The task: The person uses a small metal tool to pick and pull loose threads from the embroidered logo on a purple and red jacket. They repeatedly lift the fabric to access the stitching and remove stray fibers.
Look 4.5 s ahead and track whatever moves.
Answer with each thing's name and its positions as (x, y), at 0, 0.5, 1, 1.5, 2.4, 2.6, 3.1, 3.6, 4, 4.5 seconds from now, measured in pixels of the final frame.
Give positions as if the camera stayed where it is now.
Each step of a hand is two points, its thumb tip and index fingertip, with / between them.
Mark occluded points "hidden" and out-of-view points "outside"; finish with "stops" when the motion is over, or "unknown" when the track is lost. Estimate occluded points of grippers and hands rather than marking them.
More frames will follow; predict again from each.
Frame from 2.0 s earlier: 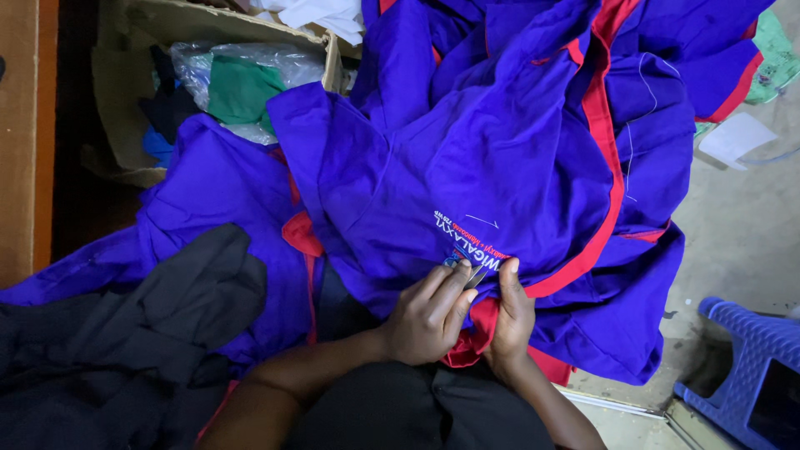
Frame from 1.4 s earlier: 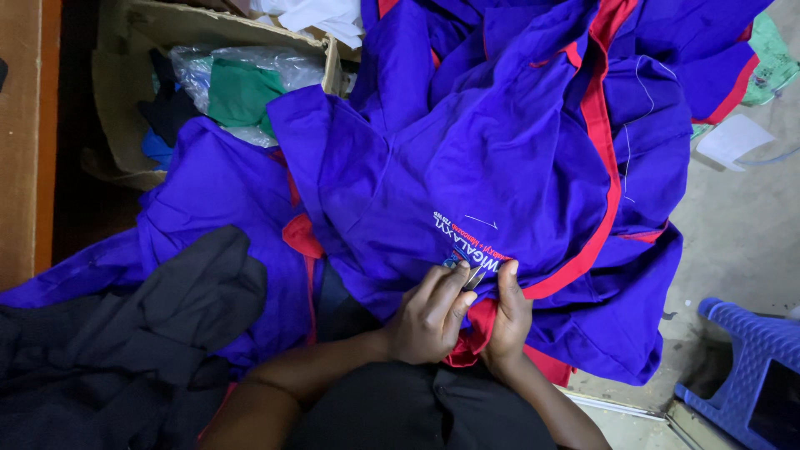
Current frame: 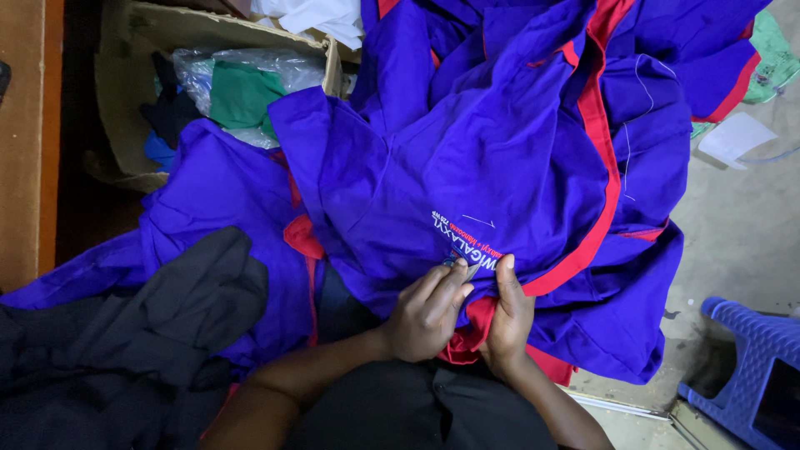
left hand: (475, 293)/(473, 271) (474, 296)/(471, 272) (481, 307)/(474, 279) stops
right hand: (511, 270)/(514, 246) (516, 276)/(518, 251) (528, 280)/(505, 274) (523, 279)/(499, 291) (527, 284)/(528, 258) (525, 286)/(524, 260) stops

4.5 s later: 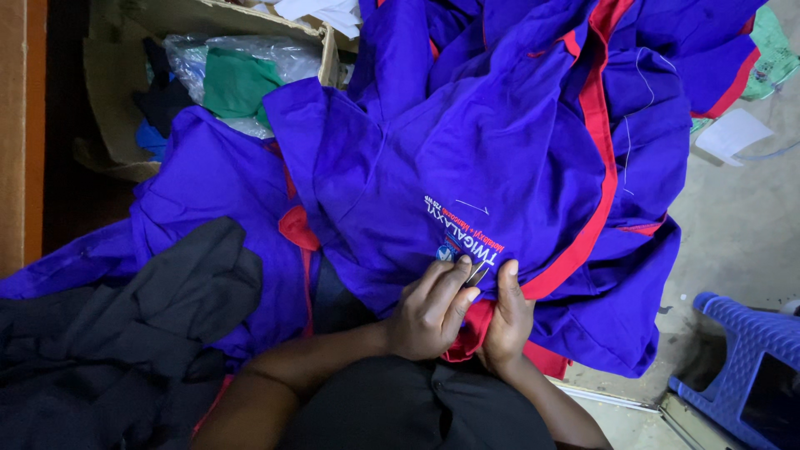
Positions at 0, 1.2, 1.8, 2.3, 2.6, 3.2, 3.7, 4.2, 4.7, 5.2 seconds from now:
small metal thread snips with pink handle: (471, 276) (468, 271) (477, 264) (455, 256) hidden hidden hidden (455, 262) (442, 267) (441, 268)
left hand: (477, 299)/(475, 269) (474, 289)/(472, 266) (485, 283)/(479, 259) (473, 280)/(473, 252) (437, 274)/(446, 271) (425, 280)/(448, 273) (437, 316)/(477, 301) (454, 285)/(475, 258) (447, 287)/(466, 272) (447, 286)/(466, 271)
right hand: (515, 281)/(517, 255) (522, 276)/(521, 249) (514, 275)/(523, 244) (524, 279)/(524, 253) (506, 271)/(478, 281) (499, 274)/(484, 261) (505, 278)/(482, 259) (507, 275)/(509, 249) stops

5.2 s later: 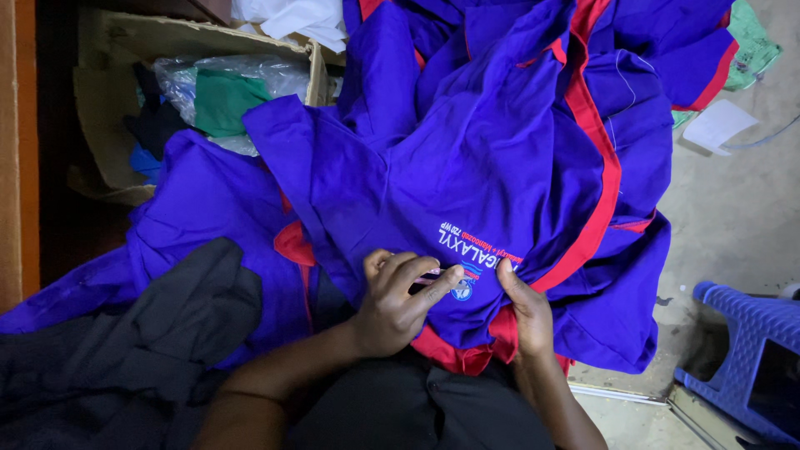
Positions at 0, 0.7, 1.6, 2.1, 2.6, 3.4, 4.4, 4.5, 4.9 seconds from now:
small metal thread snips with pink handle: (438, 278) (440, 271) (444, 274) (443, 273) (442, 275) (441, 274) (418, 310) (422, 339) (406, 242)
left hand: (445, 295)/(463, 279) (443, 282)/(462, 278) (452, 288)/(466, 272) (447, 286)/(467, 274) (446, 291)/(465, 274) (449, 292)/(464, 273) (439, 345)/(460, 296) (432, 408)/(474, 357) (435, 305)/(463, 274)
right hand: (506, 281)/(506, 256) (504, 281)/(498, 259) (498, 282)/(503, 254) (500, 278)/(505, 251) (498, 287)/(496, 264) (497, 285)/(496, 261) (501, 274)/(470, 265) (504, 269)/(465, 263) (512, 280)/(489, 263)

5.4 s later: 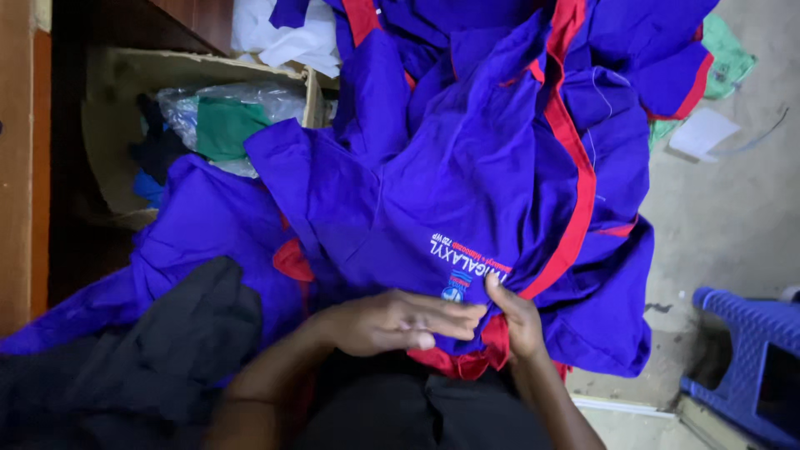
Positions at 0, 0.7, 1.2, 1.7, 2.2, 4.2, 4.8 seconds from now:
small metal thread snips with pink handle: hidden hidden hidden (436, 186) (412, 181) (425, 336) (414, 331)
purple jacket with red trim and logo: (475, 202) (556, 246) (531, 176) (519, 163) (621, 281) stops
purple jacket with red trim and logo: hidden outside outside outside outside (407, 140) (459, 137)
left hand: (437, 317)/(444, 308) (485, 262)/(512, 244) (461, 213)/(475, 194) (449, 191)/(457, 182) (430, 174)/(444, 169) (419, 317)/(434, 305) (401, 321)/(398, 321)
right hand: (498, 297)/(483, 286) (679, 277)/(783, 242) (646, 20)/(654, 77) (563, 70)/(577, 86) outside (476, 235)/(468, 241) (660, 115)/(669, 117)

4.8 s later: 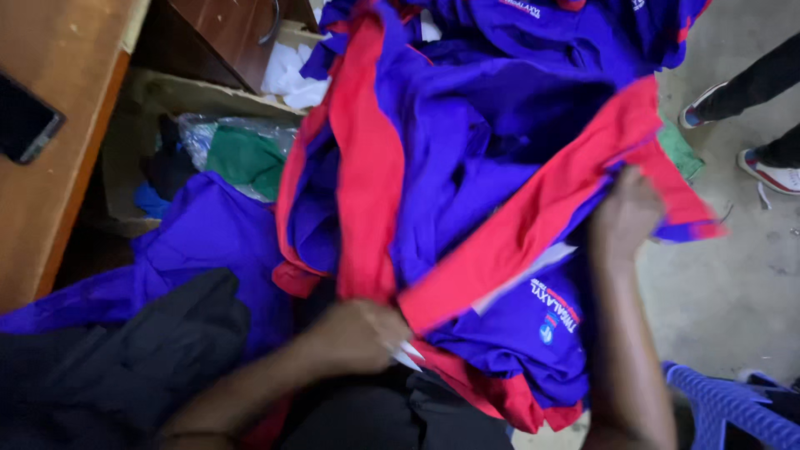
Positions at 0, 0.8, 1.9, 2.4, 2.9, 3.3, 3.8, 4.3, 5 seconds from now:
small metal thread snips with pink handle: (405, 355) (411, 363) hidden hidden (453, 285) (452, 272) (456, 271) (462, 273) (462, 274)
purple jacket with red trim and logo: (462, 188) (457, 207) (465, 222) (463, 229) (461, 222) stops
left hand: (394, 344)/(391, 344) (402, 364)/(449, 369) (420, 303)/(435, 278) (450, 344)/(463, 344) (443, 300)/(466, 282) (449, 288)/(472, 284) (451, 281)/(473, 283) (462, 286)/(481, 288) (461, 288)/(480, 282)
right hand: (625, 192)/(631, 195) (541, 294)/(526, 272) (603, 311)/(557, 282) (514, 322)/(497, 309) (519, 311)/(490, 295) (519, 313)/(489, 293) (511, 315)/(495, 294) stops

